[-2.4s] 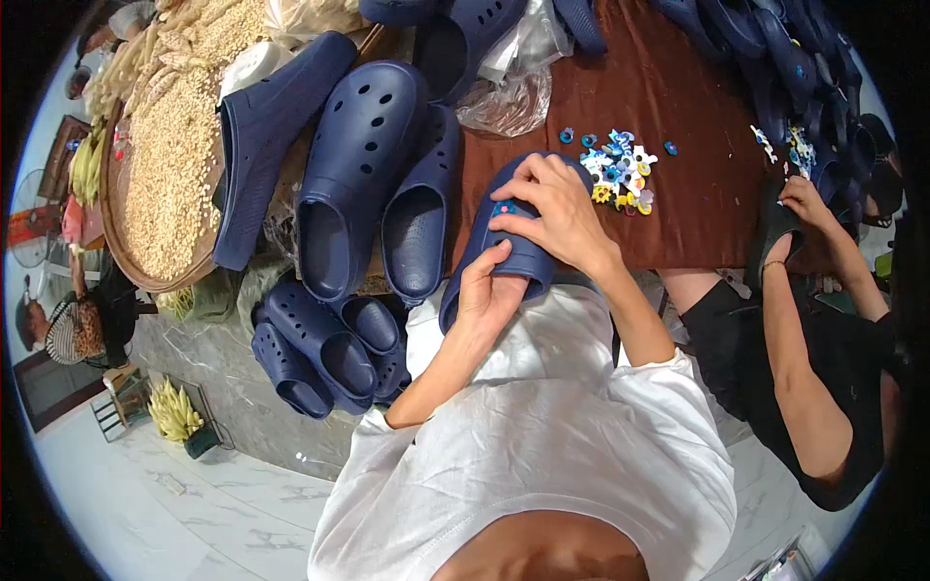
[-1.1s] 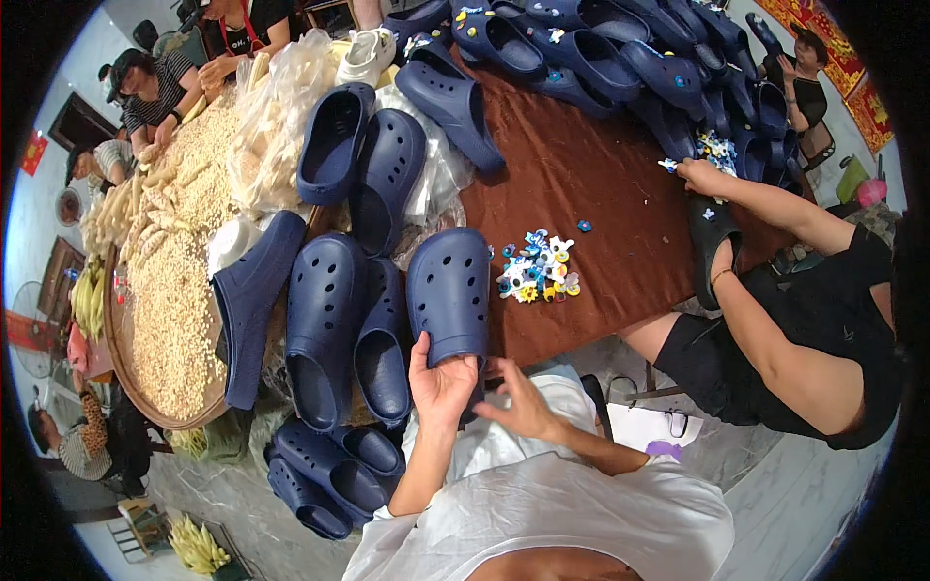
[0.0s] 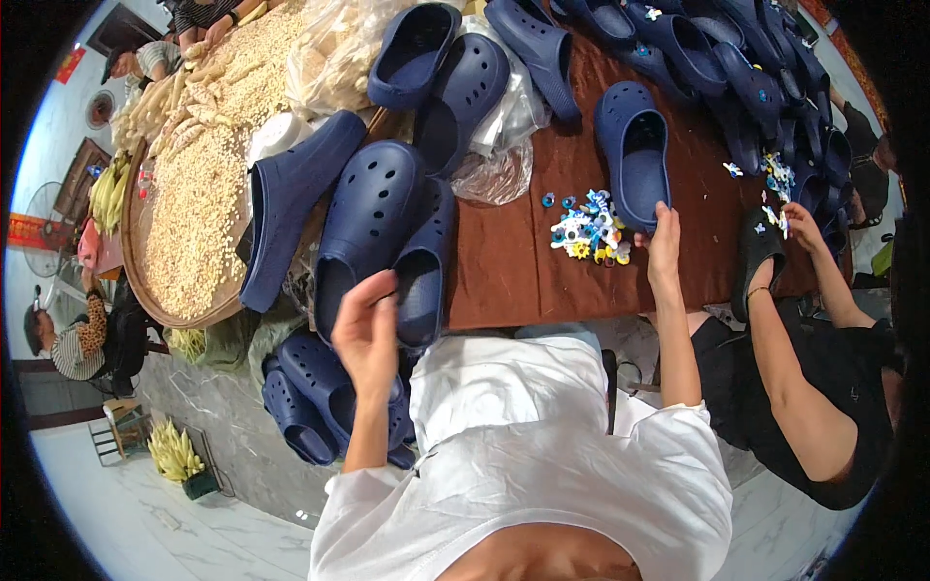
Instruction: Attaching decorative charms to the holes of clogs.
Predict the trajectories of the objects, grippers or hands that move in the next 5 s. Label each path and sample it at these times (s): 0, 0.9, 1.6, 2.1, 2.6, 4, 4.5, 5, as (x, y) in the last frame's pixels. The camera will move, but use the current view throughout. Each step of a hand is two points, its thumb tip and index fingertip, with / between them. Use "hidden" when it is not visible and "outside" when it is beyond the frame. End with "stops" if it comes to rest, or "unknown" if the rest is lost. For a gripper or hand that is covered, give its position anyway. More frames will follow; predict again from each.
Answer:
navy blue clog: (634, 154) (618, 127) stops
navy blue clog: (423, 266) (423, 266) (456, 273) (521, 292) (504, 295) stops
navy blue clog: (366, 232) (363, 238) (371, 245) (417, 281) stops
left hand: (389, 299)/(385, 277) (374, 262)/(364, 251) (390, 268)/(383, 254) (439, 300)/(426, 312) (436, 304)/(420, 284) (531, 311)/(527, 299) (531, 326)/(528, 313) (528, 312)/(531, 303)
right hand: (658, 201)/(649, 203) (558, 225)/(561, 209) (483, 279)/(492, 236) (550, 305)/(562, 261) (571, 283)/(576, 265) (540, 295)/(546, 295) (538, 306)/(545, 304) (536, 295)/(541, 294)

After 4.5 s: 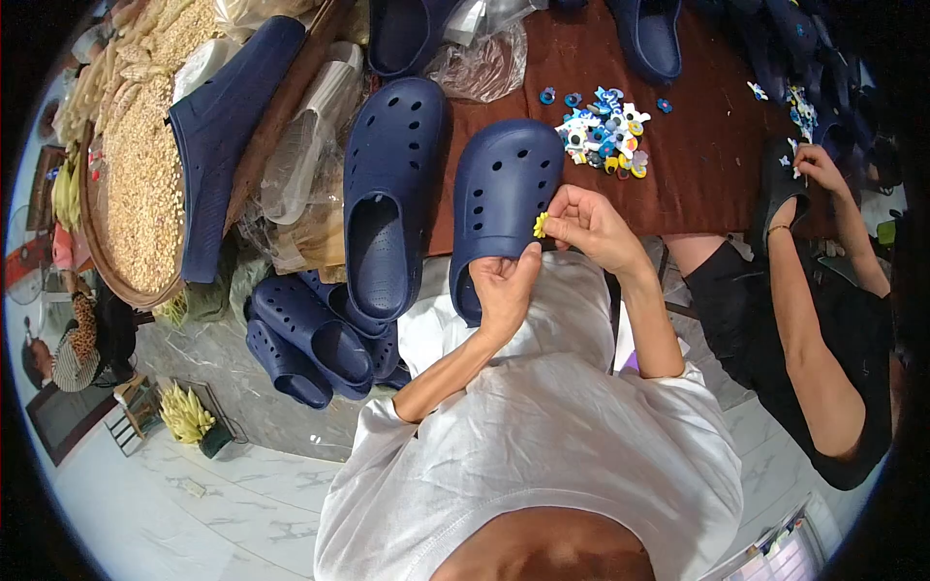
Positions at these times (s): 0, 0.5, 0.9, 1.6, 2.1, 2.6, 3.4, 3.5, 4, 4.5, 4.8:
navy blue clog: (501, 215) (497, 213) (496, 214) (496, 216) (497, 217) (498, 217) (493, 223) (492, 224) (489, 227) (478, 220) (481, 222)
yellow sunflower charm: (541, 224) (534, 211) (535, 206) (536, 206) (537, 209) (539, 209) (539, 227) (537, 232) (537, 237) (512, 232) (515, 233)
black and white charm: hidden hidden hidden hidden (558, 163) (539, 171) (543, 211) (544, 216) (541, 221) (568, 196) (571, 188)
left hand: (533, 248)/(529, 231) (529, 232)/(533, 220) (519, 219)/(520, 204) (500, 203)/(506, 191) (507, 206)/(515, 186) (507, 209)/(516, 190) (538, 229)/(527, 209) (536, 234)/(526, 215) (531, 235)/(517, 215) (497, 232)/(484, 207) (499, 232)/(483, 207)
right hand: (542, 224)/(549, 221) (538, 210)/(544, 208) (563, 193)/(564, 191) (577, 161)/(587, 149) (557, 174)/(567, 163) (550, 177)/(550, 171) (551, 211)/(546, 202) (553, 216)/(548, 207) (549, 220)/(548, 210) (575, 197)/(577, 194) (599, 171)/(603, 161)

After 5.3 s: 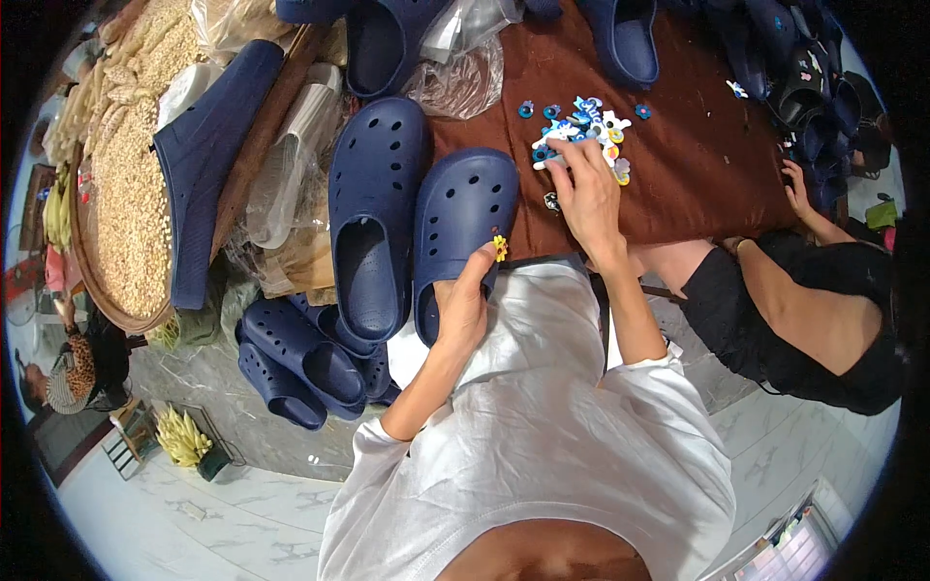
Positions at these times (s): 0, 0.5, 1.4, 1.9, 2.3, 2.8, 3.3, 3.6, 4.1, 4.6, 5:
yellow sunflower charm: (500, 248) (504, 249) (511, 268) (509, 260) (491, 260) (492, 242) (498, 236) (500, 238) (506, 246) (503, 257) (506, 269)
blue and pink round charm: hidden (530, 195) (511, 248) (503, 238) (486, 239) (490, 222) (498, 217) (498, 218) (504, 225) (504, 238) (507, 250)
pink and blue letter charm: hidden hidden hidden hidden hidden hidden hidden (499, 189) (498, 208) (496, 221) (501, 231)
left hand: (489, 248)/(462, 224) (496, 252)/(474, 224) (503, 259)/(479, 235) (500, 260)/(485, 241) (483, 248)/(464, 227) (467, 235)/(460, 222) (470, 232)/(470, 212) (472, 232)/(479, 218) (478, 243)/(484, 231) (483, 262)/(480, 236) (490, 276)/(477, 237)
right hand: (552, 165)/(555, 150) (533, 204)/(540, 194) (515, 249)/(522, 233) (508, 239)/(516, 232) (499, 241)/(497, 233) (550, 172)/(548, 162) (524, 117)/(533, 106) (507, 187)/(502, 180) (503, 202)/(502, 201) (500, 216)/(523, 171) (504, 226)/(514, 167)

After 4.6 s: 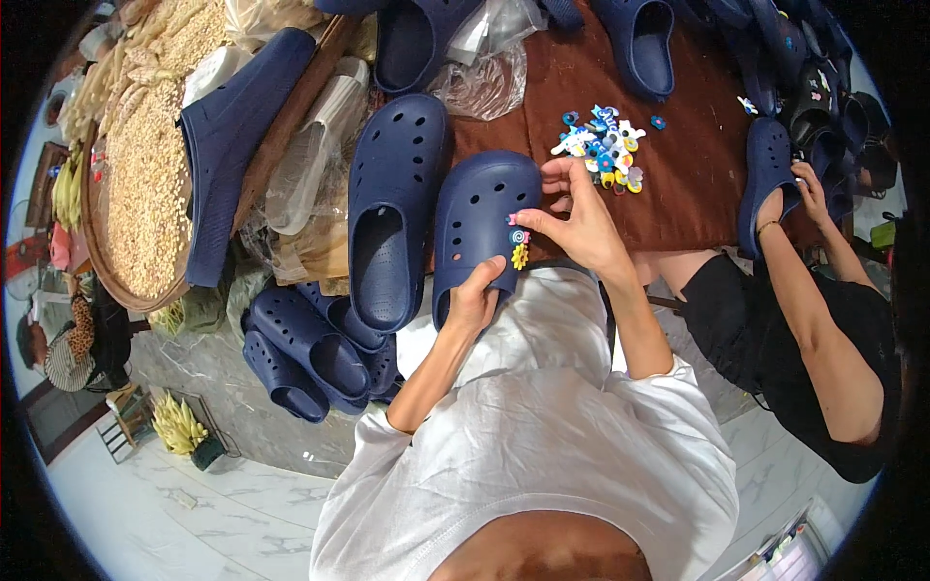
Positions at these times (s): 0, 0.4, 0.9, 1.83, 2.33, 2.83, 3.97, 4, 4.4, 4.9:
navy blue clog: (482, 243) (481, 248) (479, 262) (464, 266) (470, 250) (476, 255) (466, 270) (466, 268) (462, 254) (457, 276)
yellow sunflower charm: (519, 256) (521, 267) (508, 293) (497, 275) (504, 254) (520, 267) (517, 277) (517, 277) (520, 261) (522, 283)
blue and pink round charm: (520, 237) (522, 248) (511, 274) (499, 255) (505, 235) (523, 247) (519, 263) (519, 263) (523, 245) (525, 255)
pink and blue letter charm: (514, 219) (518, 229) (511, 252) (495, 235) (502, 215) (523, 225) (524, 245) (524, 244) (525, 224) (526, 246)
blue Alice banner charm: hidden hidden hidden hidden hidden hidden (511, 216) (511, 216) (509, 196) (521, 222)
left hand: (499, 259)/(497, 234) (505, 273)/(494, 235) (490, 297)/(493, 262) (478, 272)/(484, 257) (485, 252)/(488, 239) (504, 266)/(498, 243) (507, 286)/(500, 264) (506, 285)/(500, 264) (513, 266)/(510, 243) (515, 296)/(518, 282)
right hand: (518, 215)/(542, 172) (521, 224)/(534, 168) (523, 252)/(536, 181) (570, 148)/(585, 116) (608, 118)/(603, 101) (587, 126)/(588, 122) (515, 224)/(502, 176) (515, 224)/(501, 175) (519, 205)/(519, 184) (527, 226)/(521, 189)

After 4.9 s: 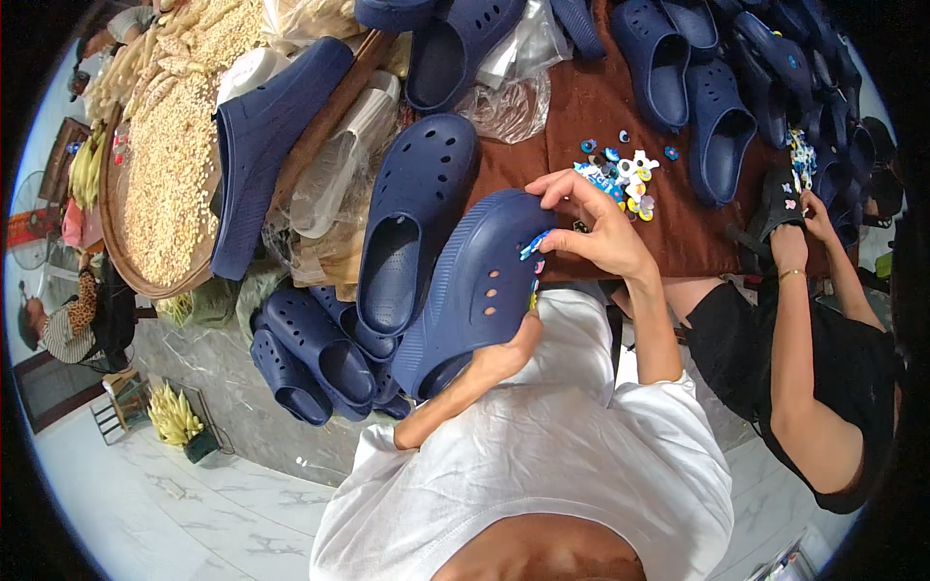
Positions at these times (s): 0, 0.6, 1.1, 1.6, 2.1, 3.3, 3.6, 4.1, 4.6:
navy blue clog: (652, 61) (652, 61) (652, 61) (652, 61) (652, 61) (652, 61) (658, 58) (631, 65) (622, 77)
navy blue clog: (472, 290) (478, 289) (485, 277) (484, 275) (493, 283) (501, 275) (502, 273) (504, 277) (488, 286)
yellow sunflower charm: (533, 301) (536, 300) (526, 294) (509, 288) (538, 303) (534, 311) (527, 316) (539, 311) (538, 306)
blue and pink round charm: (537, 274) (538, 286) (530, 275) (516, 270) (544, 286) (545, 297) (539, 303) (549, 298) (546, 293)
pink and blue letter charm: (539, 266) (540, 266) (532, 253) (518, 252) (551, 269) (551, 281) (547, 287) (559, 284) hidden
blue Alice banner charm: (536, 243) (525, 235) (512, 224) (508, 224) (549, 241) (553, 259) (551, 261) (565, 258) hidden
left hand: (526, 313)/(530, 299) (529, 315)/(523, 293) (508, 289)/(504, 266) (467, 260)/(481, 250) (496, 272)/(504, 255) (501, 262)/(505, 256) (496, 261)/(501, 257) (509, 259)/(508, 255) (480, 270)/(508, 256)
right hand: (542, 247)/(538, 211) (530, 241)/(523, 194) (520, 225)/(516, 189) (599, 173)/(595, 163) (604, 156)/(603, 148) (561, 201)/(558, 192) (630, 109)/(648, 87) (603, 102)/(611, 80) (515, 261)/(514, 240)

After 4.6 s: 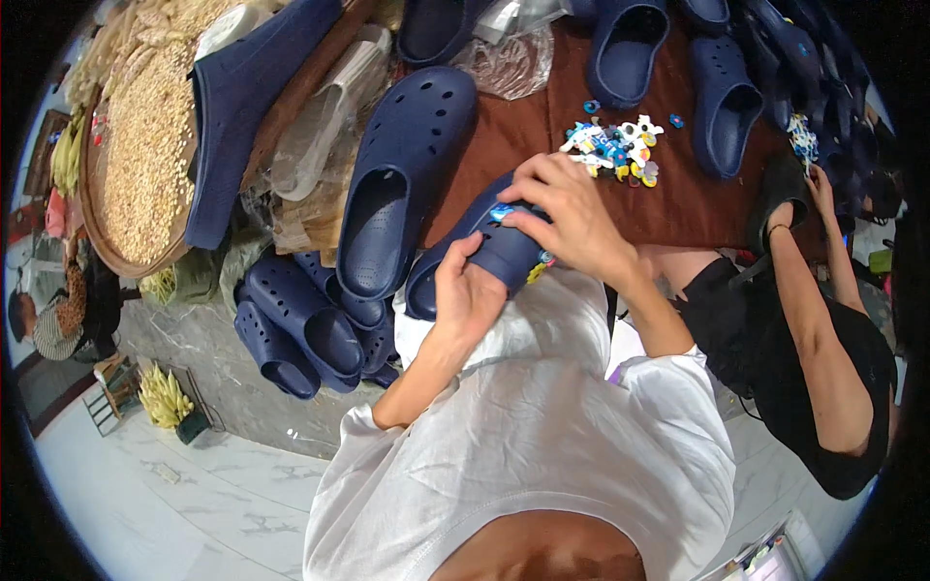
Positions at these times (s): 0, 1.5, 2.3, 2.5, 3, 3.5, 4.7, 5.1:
navy blue clog: (482, 250) (484, 231) (486, 226) (489, 227) (480, 230) (515, 108) outside outside
yellow sunflower charm: (536, 272) (539, 261) hidden hidden hidden (556, 150) hidden hidden
blue and pink round charm: (545, 257) (548, 243) hidden hidden hidden (558, 123) hidden hidden
pink and blue letter charm: hidden (555, 225) hidden hidden hidden (556, 96) hidden hidden
blue Alice banner charm: hidden (541, 190) (552, 185) (551, 184) (553, 121) (552, 51) outside outside
small blue cartoon charm: (501, 214) (499, 210) (498, 208) (496, 208) (493, 200) (466, 103) hidden hidden
blue Alice banner charm: hidden (534, 209) (485, 240) (487, 242) (484, 231) (473, 138) hidden hidden
left hand: (474, 232)/(504, 217) (493, 251)/(500, 234) (483, 237)/(497, 230) (482, 232)/(485, 221) (479, 225)/(485, 213) (451, 140)/(478, 123) (540, 32)/(548, 19) (576, 17)/(593, 6)
right hand: (512, 223)/(512, 201) (558, 206)/(557, 192) (514, 240)/(513, 236) (535, 228)/(529, 218) (503, 210)/(502, 184) (522, 256)/(563, 177) outside (600, 79)/(617, 67)

